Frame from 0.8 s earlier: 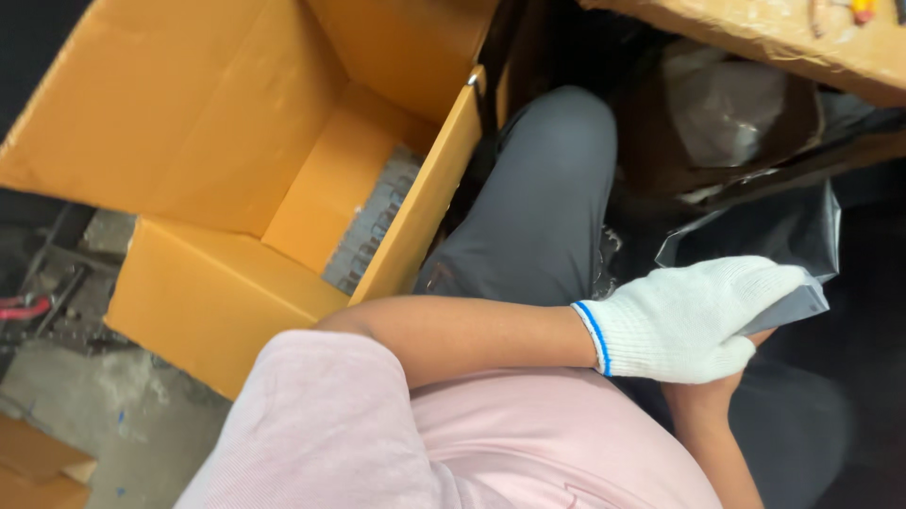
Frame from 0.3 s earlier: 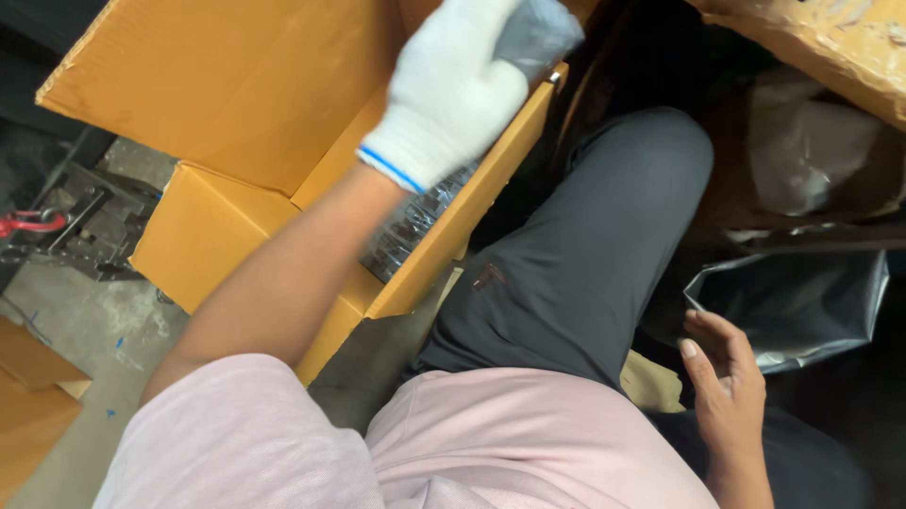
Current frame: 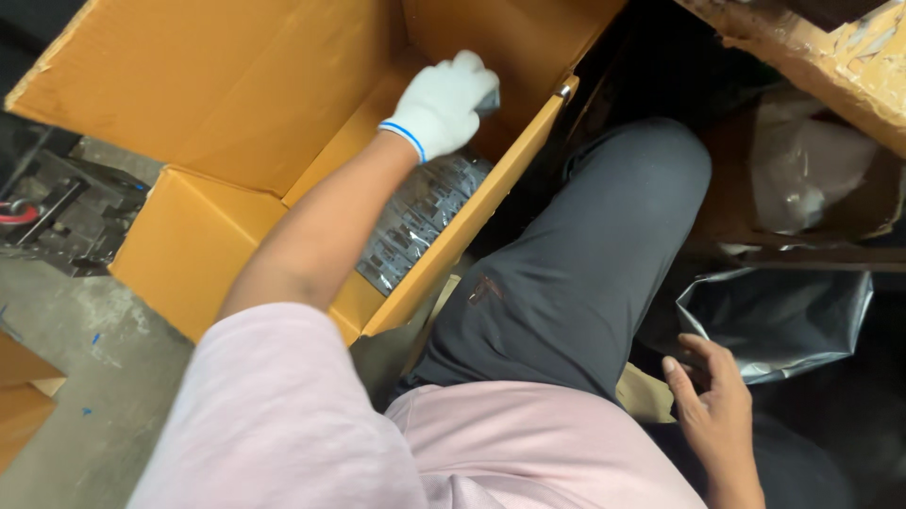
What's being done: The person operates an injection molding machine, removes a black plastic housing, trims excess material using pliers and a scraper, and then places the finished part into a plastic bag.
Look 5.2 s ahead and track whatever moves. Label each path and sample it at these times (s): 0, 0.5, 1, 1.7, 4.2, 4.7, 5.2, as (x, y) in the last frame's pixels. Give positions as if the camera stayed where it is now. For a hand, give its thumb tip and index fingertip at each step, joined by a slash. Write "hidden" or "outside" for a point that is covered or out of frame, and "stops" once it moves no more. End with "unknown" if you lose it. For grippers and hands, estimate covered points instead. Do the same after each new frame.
left hand: (467, 108)/(488, 87) (487, 117)/(490, 86) (492, 128)/(474, 132) (536, 93)/(525, 94) unknown
right hand: (667, 362)/(685, 338) (665, 363)/(684, 341) (876, 375)/(900, 342) (691, 369)/(690, 358) (687, 371)/(684, 364) (688, 370)/(685, 363) (749, 444)/(742, 415)

